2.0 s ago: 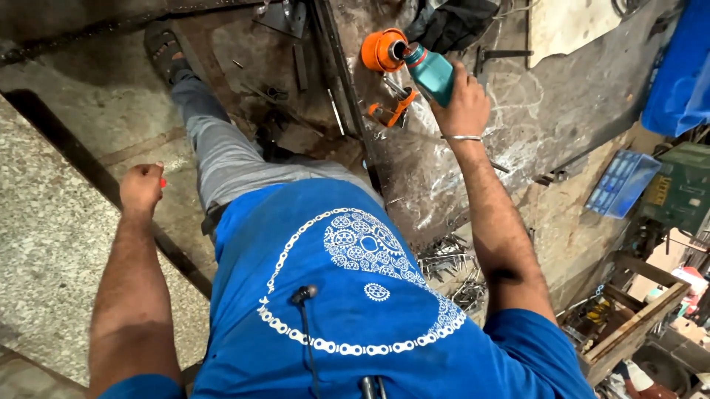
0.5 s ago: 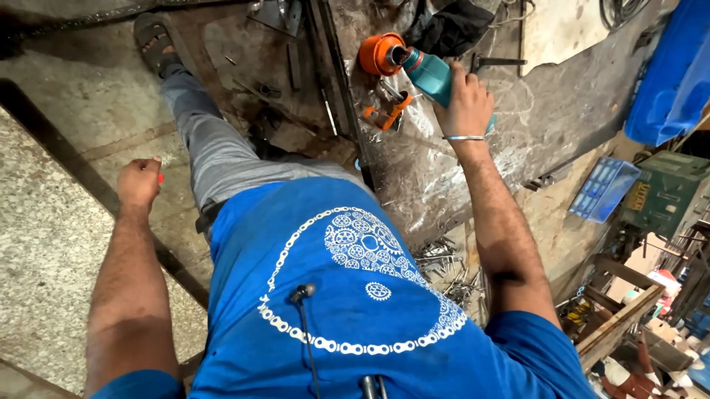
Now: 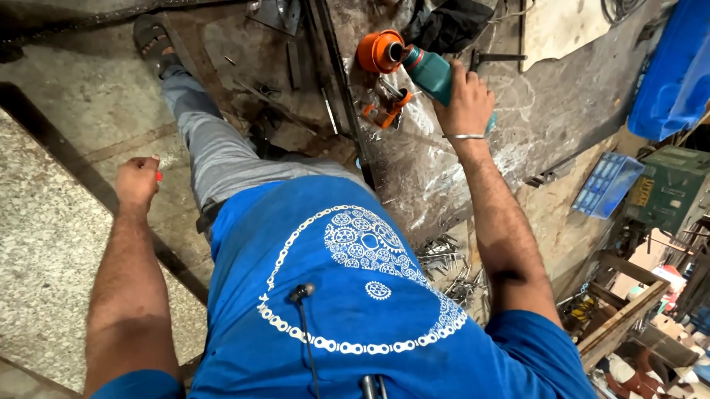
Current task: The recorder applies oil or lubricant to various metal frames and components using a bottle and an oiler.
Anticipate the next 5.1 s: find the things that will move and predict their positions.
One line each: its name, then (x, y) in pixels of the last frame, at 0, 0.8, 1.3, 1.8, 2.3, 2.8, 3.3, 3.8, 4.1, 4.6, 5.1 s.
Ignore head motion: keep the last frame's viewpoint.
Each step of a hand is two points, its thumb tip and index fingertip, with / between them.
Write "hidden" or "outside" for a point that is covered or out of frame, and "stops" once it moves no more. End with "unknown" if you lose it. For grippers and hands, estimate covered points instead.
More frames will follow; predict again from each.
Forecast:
teal oil bottle: (442, 83) (441, 82) (442, 81) (445, 82) (449, 95) (445, 99) (438, 90) (441, 87) stops
small red bottle cap: (159, 176) (164, 175) (164, 176) (167, 175) (154, 170) (142, 179) hidden hidden hidden hidden hidden
left hand: (157, 156)/(156, 165) (162, 155)/(161, 163) (162, 156)/(161, 165) (164, 154)/(165, 161) (153, 152)/(151, 155) (146, 150)/(144, 154) (150, 143)/(155, 161) (149, 153)/(152, 170) (150, 149)/(153, 165) stops
right hand: (436, 101)/(453, 60) (436, 99)/(450, 57) (437, 100)/(453, 57) (437, 96)/(454, 59) (447, 99)/(451, 65) (437, 99)/(437, 63) stops

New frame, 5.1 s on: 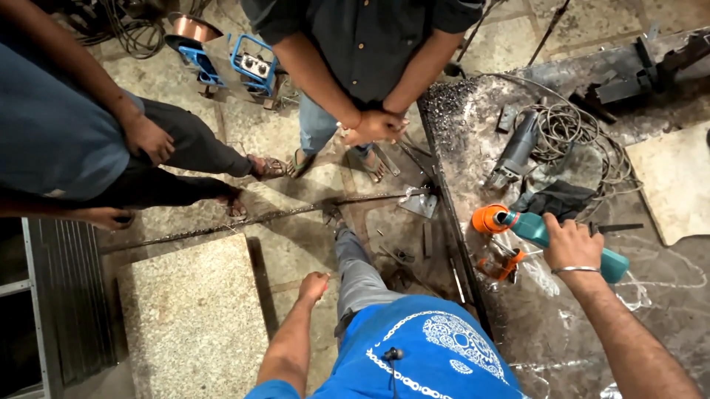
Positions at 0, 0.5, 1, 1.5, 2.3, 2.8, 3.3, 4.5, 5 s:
teal oil bottle: (558, 242) (560, 239) (562, 239) (560, 237) (563, 234) (562, 233) (564, 232) (573, 232) (574, 231)
right hand: (553, 245)/(548, 217) (555, 242)/(548, 214) (559, 243)/(553, 216) (556, 241)/(552, 214) (554, 240)/(552, 212) (556, 239)/(551, 211) (557, 240)/(551, 210) (568, 241)/(560, 209) (571, 239)/(561, 208)

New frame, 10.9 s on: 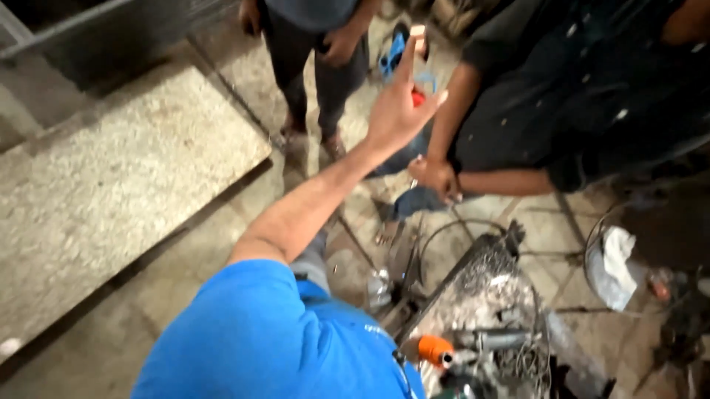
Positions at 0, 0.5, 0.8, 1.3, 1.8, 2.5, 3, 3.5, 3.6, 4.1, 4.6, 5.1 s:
small red bottle cap: (418, 99) (422, 144) (385, 182) (345, 224) (319, 252) (291, 263) stops
left hand: (441, 99)/(403, 42) (444, 142)/(418, 87) (438, 200)/(434, 178) (294, 256)/(286, 252) (335, 248)/(329, 239) (302, 259)/(295, 251) stops

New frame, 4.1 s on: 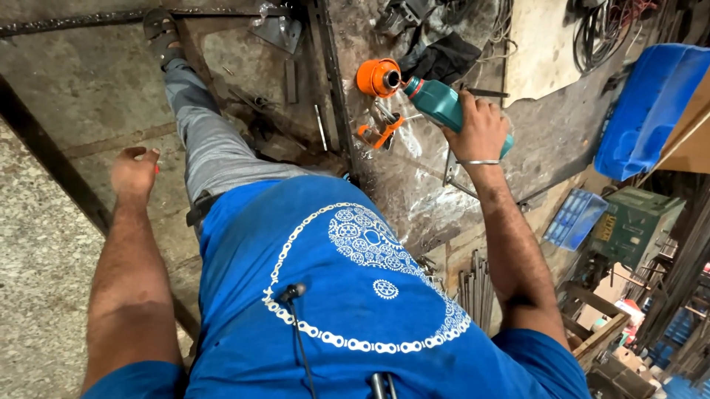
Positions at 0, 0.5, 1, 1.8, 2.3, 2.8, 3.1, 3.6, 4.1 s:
left hand: (155, 151)/(141, 151) (156, 151)/(143, 150) (155, 152)/(142, 151) (156, 153)/(143, 153) (155, 154)/(142, 152) (156, 153)/(143, 152) (159, 154)/(145, 154) (153, 149)/(142, 147) (144, 152)/(128, 139)

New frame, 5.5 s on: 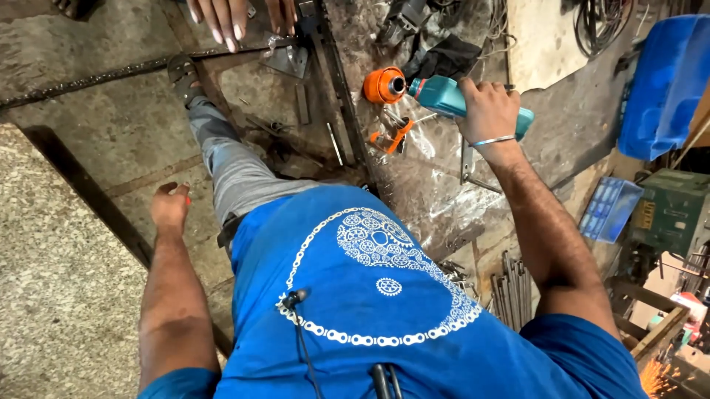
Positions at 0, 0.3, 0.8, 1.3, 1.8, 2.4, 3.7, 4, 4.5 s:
right hand: (460, 117)/(463, 85) (462, 116)/(464, 85) (459, 115)/(462, 88) (463, 113)/(464, 89) (466, 114)/(464, 86) (468, 110)/(465, 83) (469, 109)/(466, 82) (474, 104)/(467, 87) (465, 108)/(463, 84)

